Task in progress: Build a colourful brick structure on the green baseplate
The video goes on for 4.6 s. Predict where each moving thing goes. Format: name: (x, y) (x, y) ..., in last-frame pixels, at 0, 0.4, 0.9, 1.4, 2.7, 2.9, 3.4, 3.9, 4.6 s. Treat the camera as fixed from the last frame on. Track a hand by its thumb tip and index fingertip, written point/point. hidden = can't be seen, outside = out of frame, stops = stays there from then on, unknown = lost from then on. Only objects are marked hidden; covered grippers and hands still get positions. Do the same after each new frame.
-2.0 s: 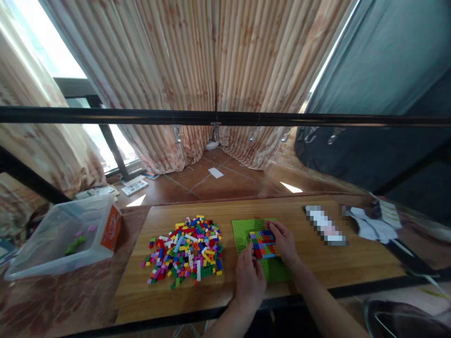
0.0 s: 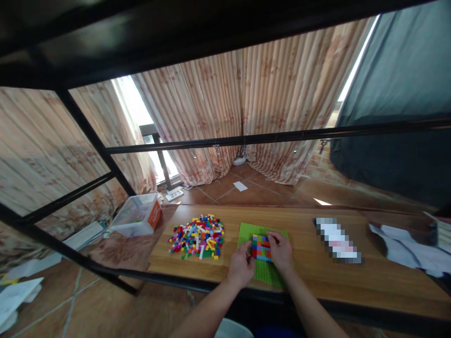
left hand: (250, 260)/(253, 243) (251, 262)/(254, 245) (254, 263)/(255, 246) (246, 245)/(246, 236) (257, 261)/(255, 239) (261, 275)/(259, 248) (255, 268)/(252, 246) (207, 255)/(211, 251) (246, 247)/(250, 239)
right hand: (270, 234)/(267, 234) (270, 235)/(266, 234) (268, 235)/(265, 235) (277, 234)/(274, 231) (273, 246)/(271, 240) (277, 258)/(271, 252) stops

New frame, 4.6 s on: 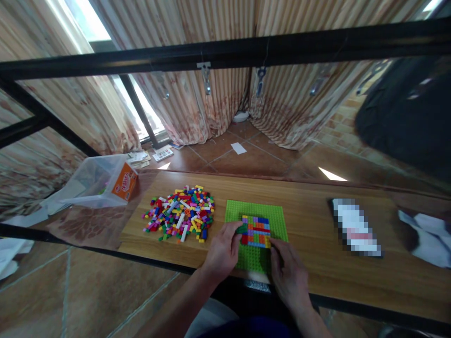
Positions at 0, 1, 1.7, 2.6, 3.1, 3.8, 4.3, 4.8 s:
dark green brick: (242, 229) (243, 217) (245, 217) stops
left hand: (239, 236)/(245, 226) (242, 221)/(244, 214) (244, 220)/(249, 216) (244, 218)/(247, 216) (242, 215)/(247, 214) (242, 215)/(248, 215) (238, 212)/(245, 212) (244, 213)/(249, 216)
right hand: (273, 252)/(268, 241) (272, 252)/(268, 241) (281, 247)/(276, 240) (253, 215)/(249, 215) (252, 215)/(249, 215) stops

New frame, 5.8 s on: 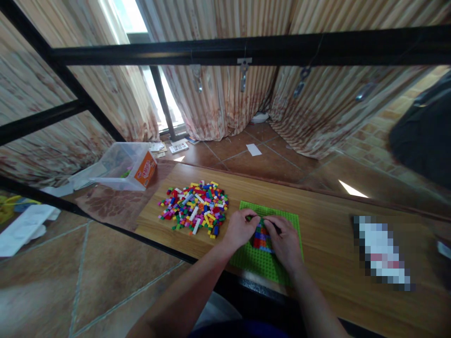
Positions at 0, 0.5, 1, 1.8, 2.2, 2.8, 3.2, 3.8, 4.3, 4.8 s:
dark green brick: (261, 221) (261, 221) (261, 220) (262, 219) (262, 221) (267, 222) (265, 222) (264, 222) (271, 215) (271, 215)
left hand: (257, 217)/(261, 220) (258, 217)/(262, 220) (258, 217)/(264, 219) (258, 217)/(263, 219) (257, 215)/(260, 224) (262, 221)/(264, 219) (262, 220)/(265, 221) (262, 221)/(265, 221) (217, 220)/(222, 213) (204, 252)/(203, 243)
right hand: (266, 222)/(262, 220) (265, 222)/(262, 220) (266, 222)/(261, 219) (265, 221)/(261, 220) (272, 219)/(264, 218) (281, 221)/(271, 219) (269, 224)/(265, 221) (267, 225)/(265, 221) (275, 222)/(274, 218) (278, 220)/(277, 213)

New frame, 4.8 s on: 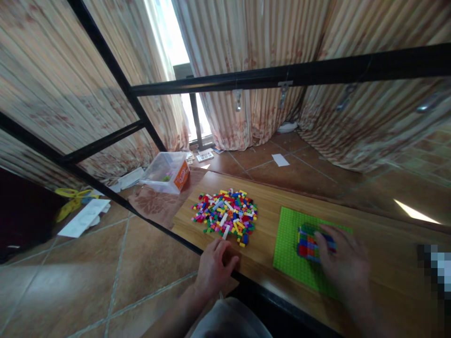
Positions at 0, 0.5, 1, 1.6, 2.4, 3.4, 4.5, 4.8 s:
small yellow brick: (242, 244) (239, 239) (296, 242) (319, 232) (255, 223) (253, 229) stops
left hand: (234, 258)/(233, 248) (233, 245)/(239, 242) (242, 248)/(247, 245) (277, 250)/(284, 250) (241, 244)/(247, 240) stops
right hand: (316, 236)/(314, 228) (243, 246)/(238, 245) (299, 247)/(295, 242) (324, 237)/(321, 233) (258, 226)/(253, 223) (327, 230)/(319, 229) (259, 231)/(254, 227) (253, 233)/(248, 229)

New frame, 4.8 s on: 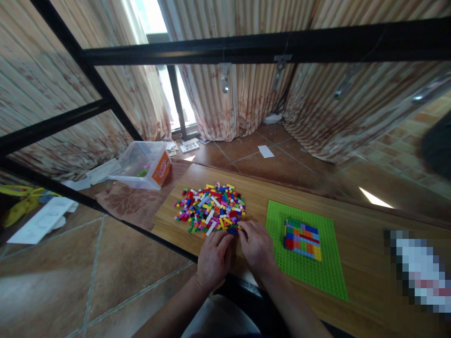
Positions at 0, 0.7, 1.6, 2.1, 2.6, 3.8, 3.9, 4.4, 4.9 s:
small yellow brick: (239, 226) (246, 229) hidden hidden hidden (247, 228) stops
left hand: (230, 244)/(235, 239) (229, 244)/(235, 238) (232, 249)/(237, 248) (231, 249)/(236, 248) (229, 252)/(235, 253) (230, 250)/(237, 242) stops
right hand: (241, 230)/(236, 226) (249, 231)/(243, 226) (236, 222)/(232, 222) (234, 226)/(231, 225) (228, 232)/(223, 231) (253, 228)/(249, 228) (253, 229)/(249, 228) (254, 234)/(247, 229) (249, 232)/(245, 229)

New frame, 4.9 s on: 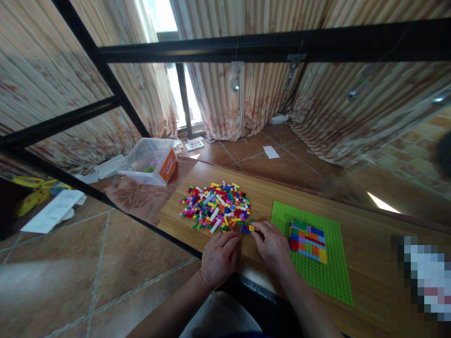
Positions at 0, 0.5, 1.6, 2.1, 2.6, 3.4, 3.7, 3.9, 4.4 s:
small yellow brick: (252, 228) (275, 232) (307, 225) stops
small yellow brick: (253, 225) (253, 225) (253, 225) (253, 225) (253, 225) (251, 230) (262, 232) (289, 235) (316, 229)
right hand: (254, 231)/(250, 228) (277, 234)/(273, 231) (307, 227)/(302, 225) (306, 228)/(302, 226) (301, 226)/(296, 220) (252, 230)/(247, 229) (262, 234)/(258, 231) (290, 237)/(286, 233) (316, 229)/(313, 227)

